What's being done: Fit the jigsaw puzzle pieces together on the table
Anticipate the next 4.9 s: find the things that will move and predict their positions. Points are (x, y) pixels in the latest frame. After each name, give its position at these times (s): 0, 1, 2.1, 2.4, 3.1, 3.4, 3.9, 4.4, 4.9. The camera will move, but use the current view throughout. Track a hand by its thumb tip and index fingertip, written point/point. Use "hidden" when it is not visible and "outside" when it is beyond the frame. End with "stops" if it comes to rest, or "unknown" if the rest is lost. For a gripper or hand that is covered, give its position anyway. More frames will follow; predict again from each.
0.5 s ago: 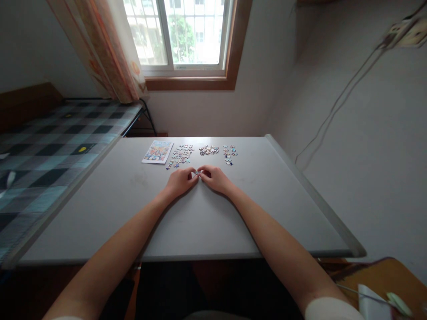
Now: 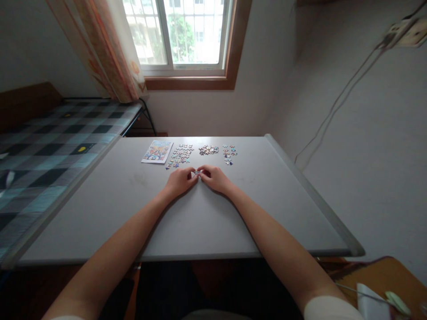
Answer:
small blue-toned jigsaw piece: (197, 173) (241, 157) (236, 157) stops
right hand: (200, 174)/(196, 173) (243, 159)/(240, 154) (214, 168)/(208, 168) (212, 170)/(207, 170) stops

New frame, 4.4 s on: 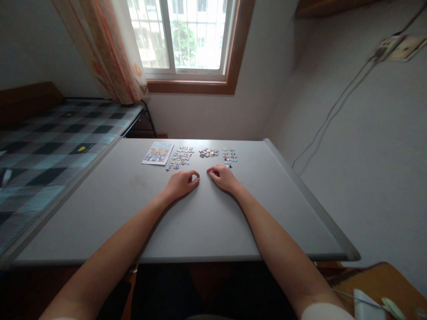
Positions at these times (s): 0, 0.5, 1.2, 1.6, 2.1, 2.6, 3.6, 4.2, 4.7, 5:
small blue-green jigsaw piece: hidden hidden hidden hidden hidden hidden (215, 153) (200, 164) (203, 170) (201, 173)
left hand: (198, 180)/(198, 179) (198, 180)/(198, 179) (198, 180)/(199, 179) (199, 180)/(199, 179) (199, 179)/(199, 179) (198, 179)/(198, 179) (198, 180)/(200, 180) (199, 177)/(199, 168) (199, 176)/(199, 178) (198, 177)/(199, 170)
right hand: (210, 173)/(206, 173) (210, 173)/(206, 173) (210, 173)/(206, 173) (210, 173)/(206, 173) (210, 174)/(206, 175) (210, 174)/(206, 175) (213, 150)/(216, 153) (199, 165)/(202, 166) (204, 171)/(203, 170) (202, 173)/(199, 173)

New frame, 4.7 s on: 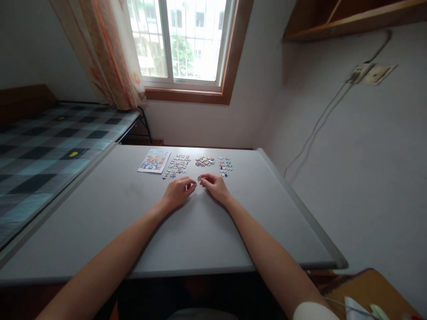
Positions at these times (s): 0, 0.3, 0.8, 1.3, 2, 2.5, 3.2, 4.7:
left hand: (195, 185)/(195, 187) (194, 186)/(195, 179) (194, 187)/(197, 178) (196, 187)/(194, 184) stops

